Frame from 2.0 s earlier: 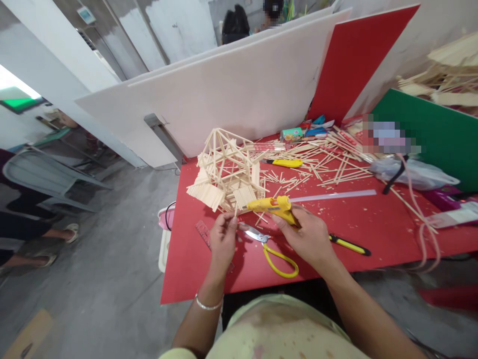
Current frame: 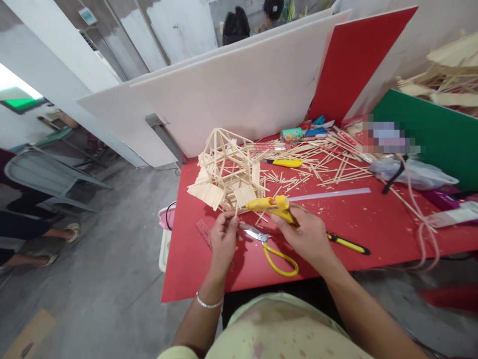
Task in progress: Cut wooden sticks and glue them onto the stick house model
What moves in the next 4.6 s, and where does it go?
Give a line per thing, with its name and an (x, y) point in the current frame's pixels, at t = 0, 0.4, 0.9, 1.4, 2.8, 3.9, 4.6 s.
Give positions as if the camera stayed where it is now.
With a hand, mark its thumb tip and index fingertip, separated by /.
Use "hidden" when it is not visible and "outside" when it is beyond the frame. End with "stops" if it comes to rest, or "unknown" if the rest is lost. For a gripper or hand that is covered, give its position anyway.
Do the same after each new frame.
yellow hot glue gun: (273, 205) (280, 202) (282, 190) (264, 185) (250, 185) stops
left hand: (238, 217)/(238, 215) (237, 216)/(237, 216) (234, 213)/(232, 214) (233, 209)/(232, 210) stops
right hand: (274, 217)/(277, 211) (280, 215)/(285, 214) (284, 204)/(291, 208) (262, 195)/(273, 186) (257, 192)/(258, 183) stops

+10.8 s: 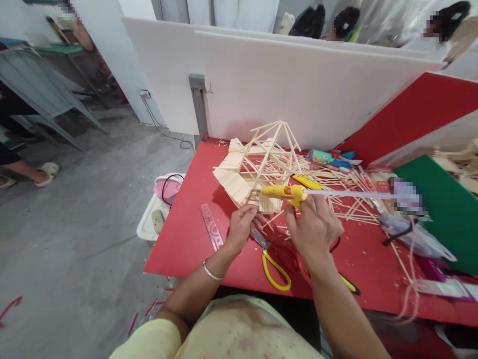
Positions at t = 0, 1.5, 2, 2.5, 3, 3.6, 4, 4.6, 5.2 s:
yellow hot glue gun: (288, 193) (296, 200) (292, 197) (290, 193) (314, 201) (348, 240) stops
short wooden stick piece: (258, 204) (259, 207) (258, 207) (258, 207) (259, 210) (264, 214) (260, 209) (259, 213) (257, 217)
left hand: (257, 209)/(260, 212) (260, 212)/(262, 214) (259, 213)/(262, 214) (259, 213)/(261, 215) (260, 213)/(261, 214) (261, 216)/(265, 215) (261, 212)/(265, 217) (259, 211)/(262, 210) (247, 209)/(255, 206)
right hand: (294, 205)/(297, 197) (298, 209)/(305, 209) (295, 207)/(302, 202) (294, 203)/(300, 197) (308, 210)/(322, 212) (345, 254)/(351, 252) (326, 238)/(319, 231) (276, 231)/(271, 223) (260, 221)/(261, 221)

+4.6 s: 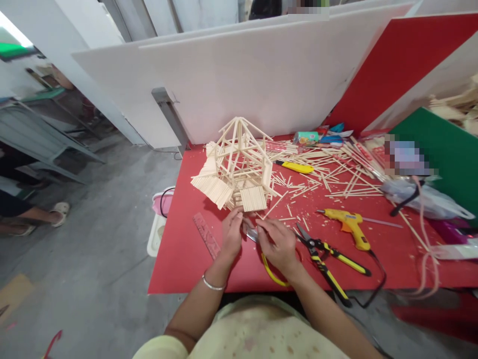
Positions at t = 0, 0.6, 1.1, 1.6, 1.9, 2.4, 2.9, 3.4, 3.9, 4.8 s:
left hand: (242, 212)/(247, 210) (229, 212)/(240, 207) (235, 211)/(245, 209) (235, 207)/(242, 205) (237, 207)/(244, 204) (238, 205)/(246, 202) (238, 206)/(246, 205) (242, 206)/(247, 213) stops
right hand: (262, 229)/(255, 222) (243, 223)/(244, 223) (245, 215)/(243, 217) (239, 217)/(238, 215) (240, 215)/(239, 218) (239, 214)/(237, 217) (242, 214)/(242, 220) (245, 214)/(244, 223) stops

